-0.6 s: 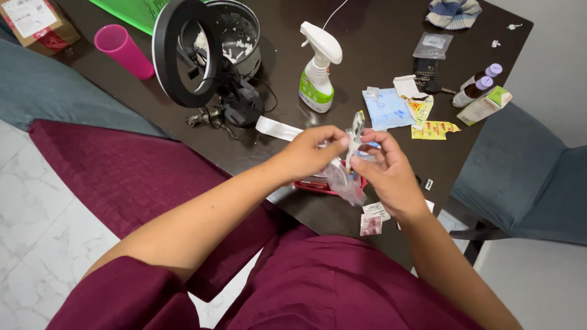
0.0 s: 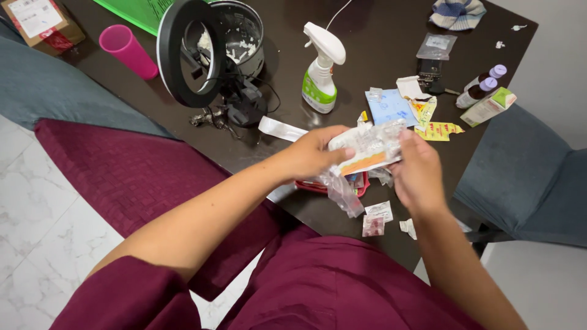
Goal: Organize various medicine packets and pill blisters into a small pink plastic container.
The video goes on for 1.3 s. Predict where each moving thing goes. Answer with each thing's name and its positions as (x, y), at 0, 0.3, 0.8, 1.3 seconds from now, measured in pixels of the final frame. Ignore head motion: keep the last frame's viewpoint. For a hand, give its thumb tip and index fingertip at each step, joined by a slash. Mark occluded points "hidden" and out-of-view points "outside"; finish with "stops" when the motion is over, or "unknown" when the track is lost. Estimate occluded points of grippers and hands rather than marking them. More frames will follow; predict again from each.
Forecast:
bunch of silver medicine blister packs with orange stripe: (369, 148) (373, 153) (375, 158) (378, 170)
clear crumpled plastic bag: (343, 193) (343, 188) (326, 186) (333, 213)
left hand: (353, 154)/(362, 140) (355, 165)/(373, 137) (344, 166)/(362, 152) (362, 185)/(371, 171)
right hand: (396, 134)/(385, 131) (405, 132)/(395, 131) (402, 136)/(396, 133) (374, 155)/(382, 142)

